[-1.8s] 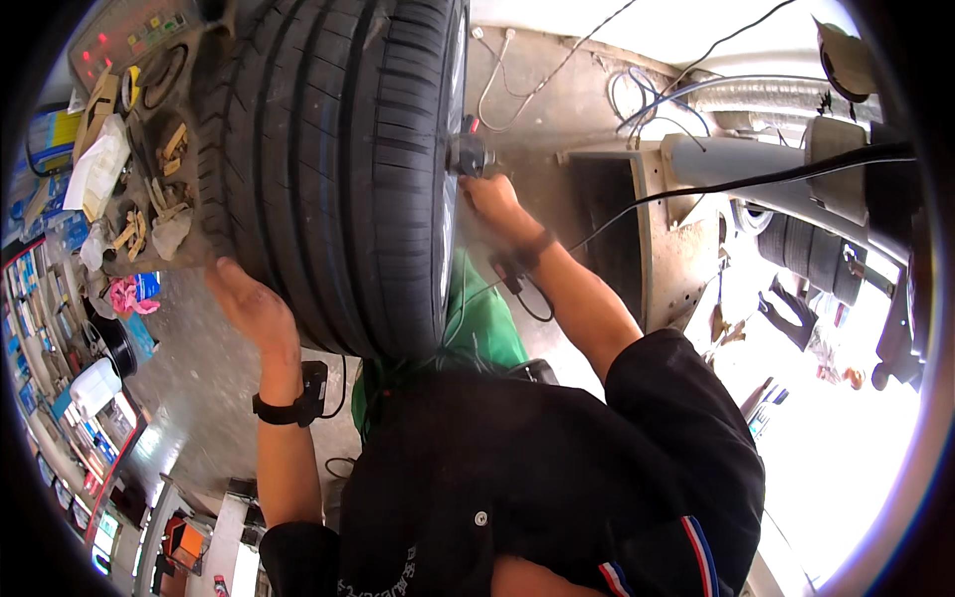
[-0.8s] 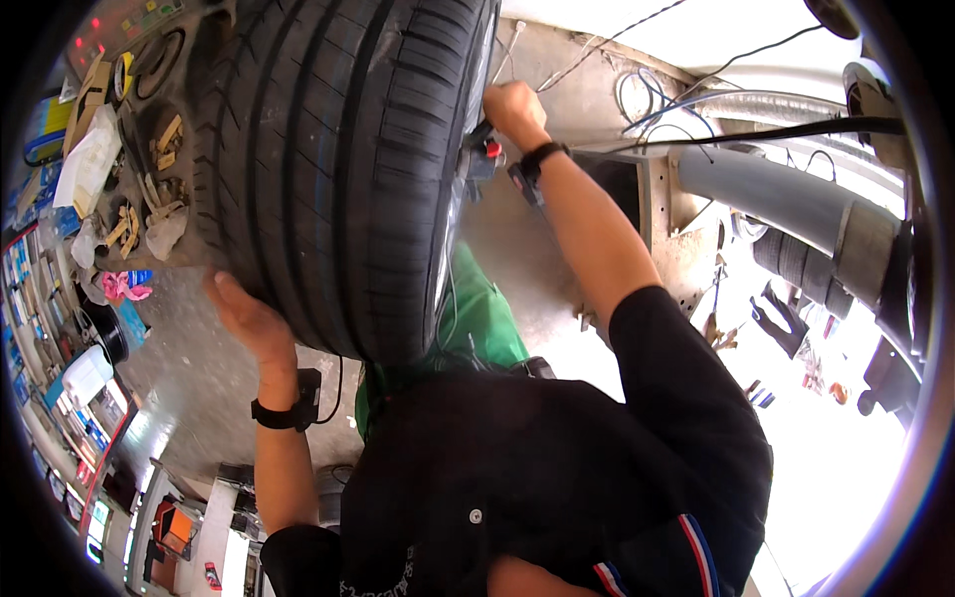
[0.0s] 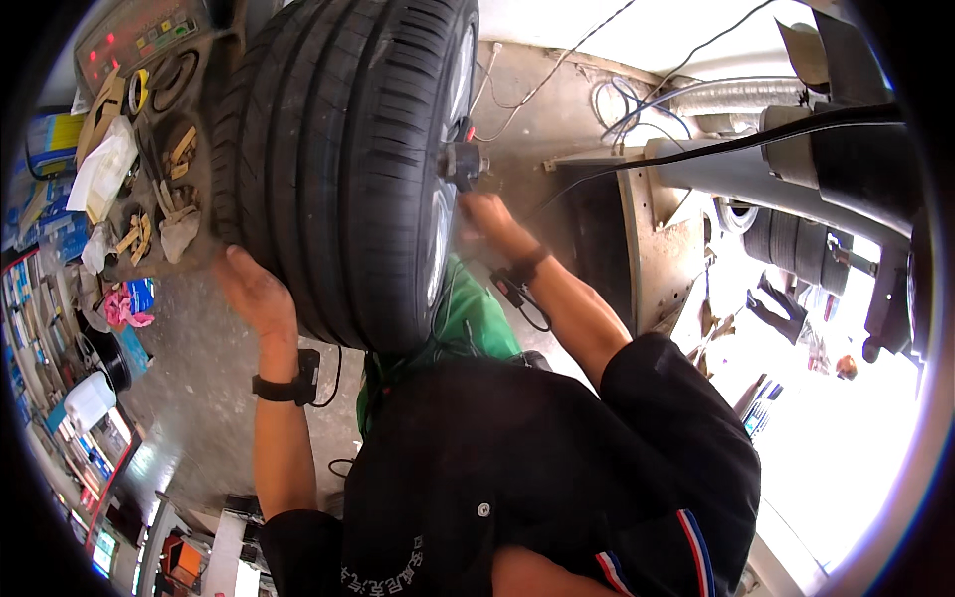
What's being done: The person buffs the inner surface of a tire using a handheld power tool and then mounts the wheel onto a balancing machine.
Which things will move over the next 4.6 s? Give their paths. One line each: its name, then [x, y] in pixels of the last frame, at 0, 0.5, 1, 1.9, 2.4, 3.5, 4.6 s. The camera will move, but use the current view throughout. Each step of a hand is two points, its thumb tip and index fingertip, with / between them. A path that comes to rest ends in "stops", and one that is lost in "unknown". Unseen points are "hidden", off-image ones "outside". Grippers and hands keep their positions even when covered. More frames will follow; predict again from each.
black tire on alloy wheel: [343, 164] [348, 166] [350, 165] [348, 153] [341, 159] [340, 163] [360, 179]
left hand: [232, 249]/[230, 240] [239, 269]/[227, 254] [246, 259]/[232, 247] [227, 259]/[231, 252] [230, 272]/[226, 260] [207, 239]/[219, 224] [254, 284]/[252, 266]
right hand: [459, 210]/[460, 209] [462, 182]/[467, 197] [469, 167]/[472, 184] [469, 107]/[479, 117] [455, 214]/[456, 218] [458, 188]/[466, 210] [457, 180]/[471, 182]

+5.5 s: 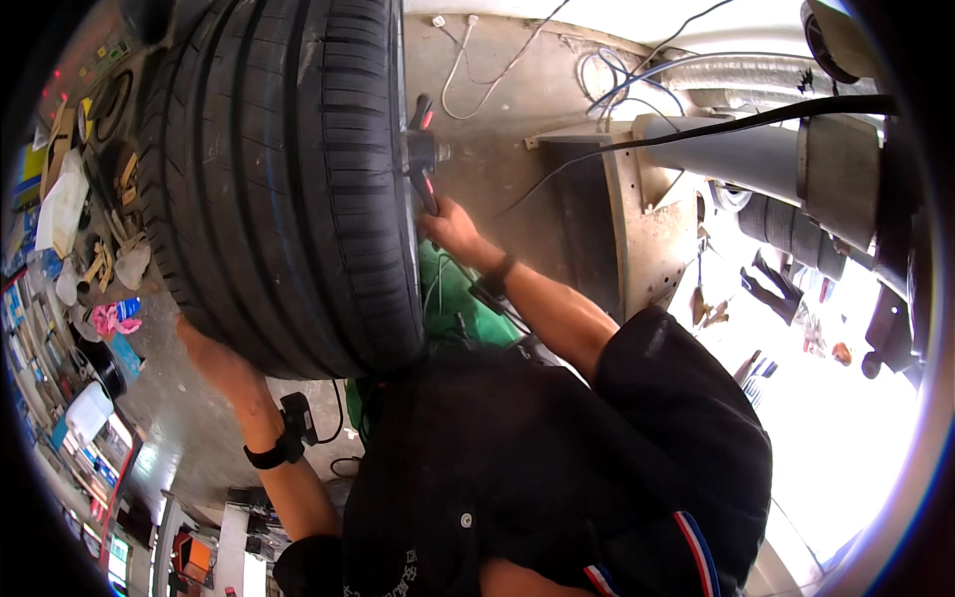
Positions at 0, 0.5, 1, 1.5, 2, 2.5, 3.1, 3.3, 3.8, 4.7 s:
left hand: [184, 322]/[194, 298] [188, 328]/[179, 313] [188, 321]/[194, 301] [198, 326]/[184, 313] [203, 326]/[190, 311] [205, 333]/[186, 321] [207, 326]/[194, 315] [211, 331]/[195, 320] [212, 333]/[196, 320] [214, 339]/[194, 323]
right hand: [419, 212]/[425, 215] [425, 78]/[428, 110] [424, 196]/[429, 215] [423, 72]/[430, 98] [422, 210]/[423, 211] [427, 80]/[425, 113] [415, 165]/[423, 189] [422, 150]/[440, 167] [436, 209]/[434, 203] [434, 216]/[429, 207]

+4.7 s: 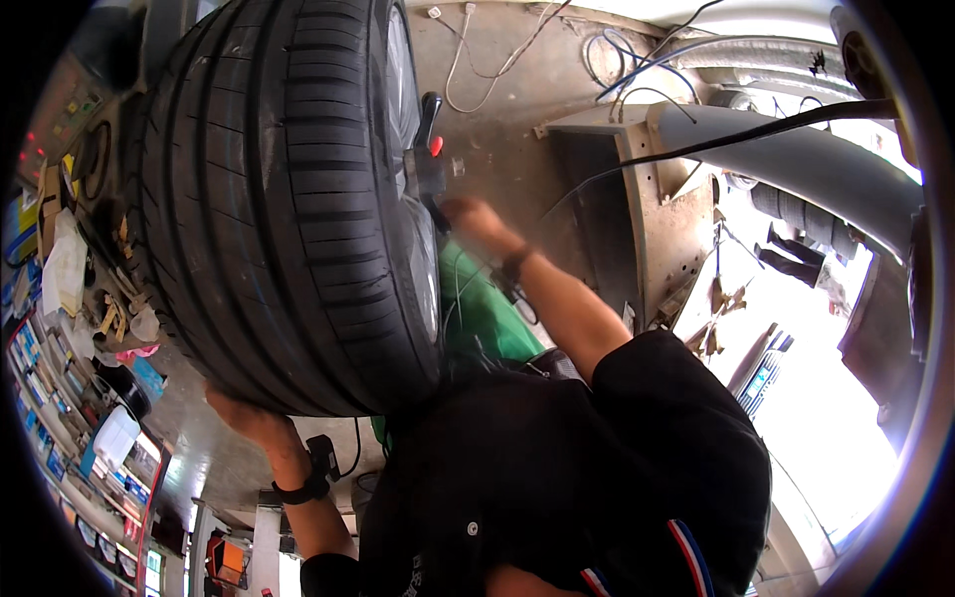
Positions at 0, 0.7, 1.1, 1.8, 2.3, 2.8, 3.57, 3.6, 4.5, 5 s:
right hand: [452, 222]/[446, 212] [417, 102]/[440, 122] [462, 224]/[462, 220] [458, 102]/[455, 122] [436, 188]/[449, 205] [469, 191]/[472, 187] [452, 117]/[460, 133] [461, 134]/[471, 144] [427, 206]/[453, 211] [426, 92]/[435, 99]

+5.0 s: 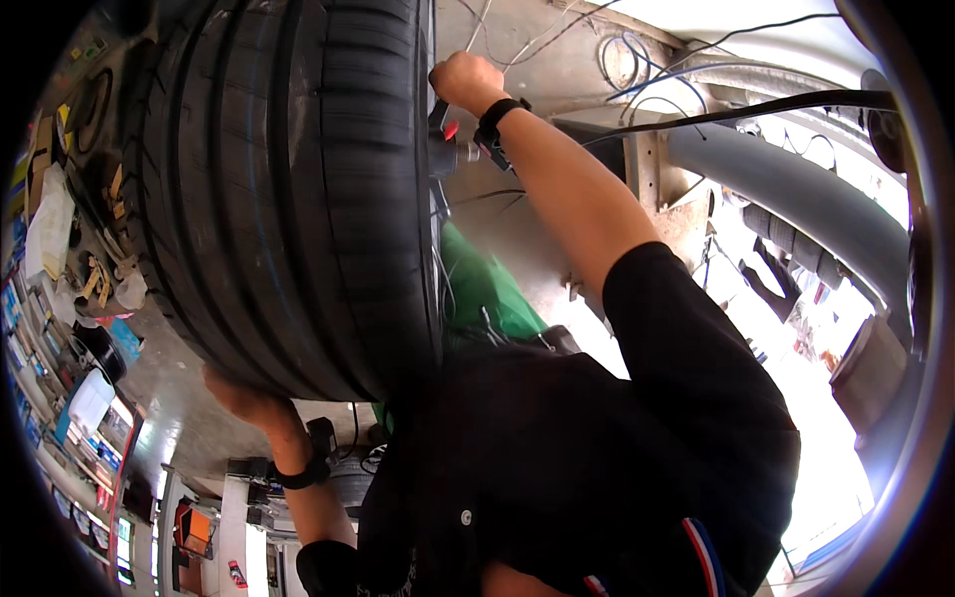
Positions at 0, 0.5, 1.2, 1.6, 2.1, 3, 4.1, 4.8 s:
black tire on alloy wheel: [286, 191] [291, 186] [302, 200] [303, 192] [297, 191] [301, 190] [306, 178] [310, 193]
right hand: [444, 72]/[452, 79] [444, 215]/[438, 208] [449, 65]/[456, 78] [458, 201]/[450, 197] [438, 104]/[455, 100] [445, 159]/[460, 162] [445, 188]/[454, 202] [450, 58]/[458, 64]

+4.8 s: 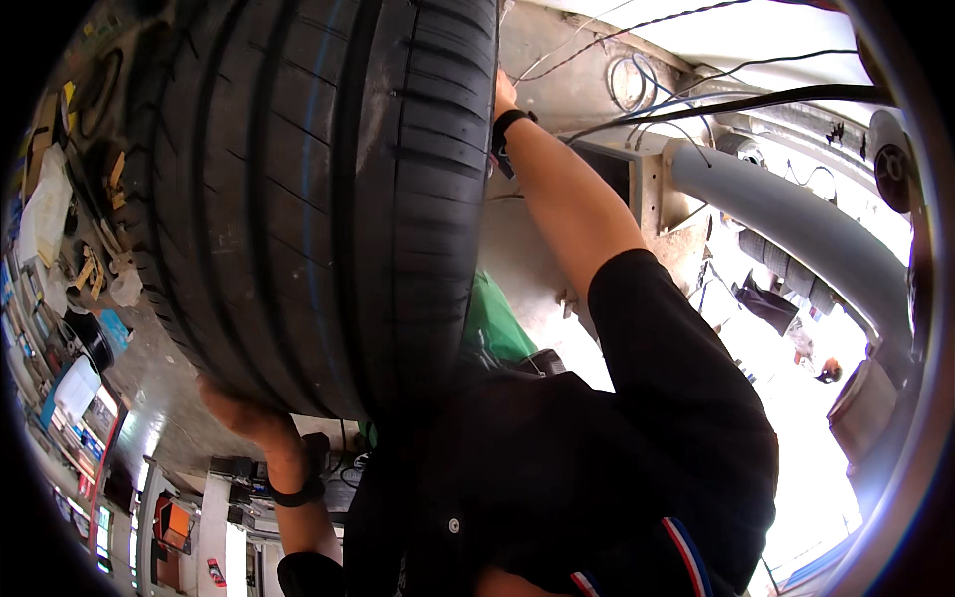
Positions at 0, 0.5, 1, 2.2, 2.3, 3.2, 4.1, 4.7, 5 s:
black tire on alloy wheel: [316, 197] [308, 195] [329, 200] [302, 200] [303, 192] [318, 169] [334, 161] [323, 219] [352, 171]
left hand: [235, 374]/[204, 368] [243, 360]/[216, 344] [231, 357]/[213, 337] [245, 356]/[219, 349] [257, 357]/[232, 348] [252, 357]/[239, 333] [297, 367]/[281, 342] [214, 319]/[209, 292] [286, 370]/[268, 335]
right hand: [466, 71]/[473, 78] [450, 217]/[445, 222] [459, 183]/[464, 198] [431, 203]/[429, 201] [430, 202]/[430, 198] [439, 214]/[438, 214] [425, 202]/[426, 196] [432, 204]/[437, 196] [438, 209]/[443, 201]

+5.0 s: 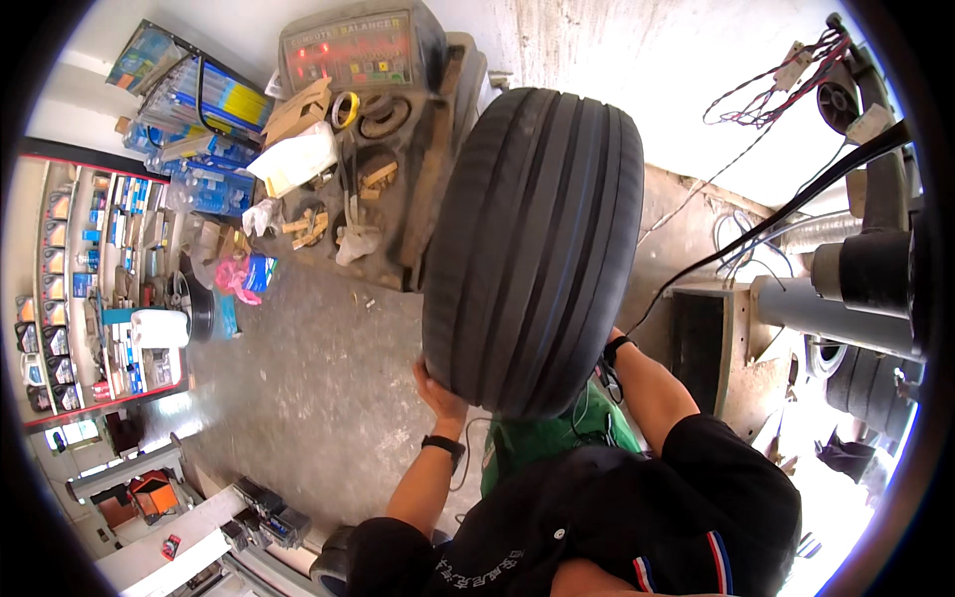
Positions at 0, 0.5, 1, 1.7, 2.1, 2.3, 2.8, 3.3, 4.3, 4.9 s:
left hand: [432, 377]/[422, 353] [408, 288]/[414, 278] [433, 377]/[435, 365] [424, 318]/[427, 297] [447, 385]/[440, 378] [408, 345]/[414, 333] [423, 369]/[419, 343] [406, 294]/[420, 286] [425, 320]/[415, 301] [376, 330]/[392, 317]

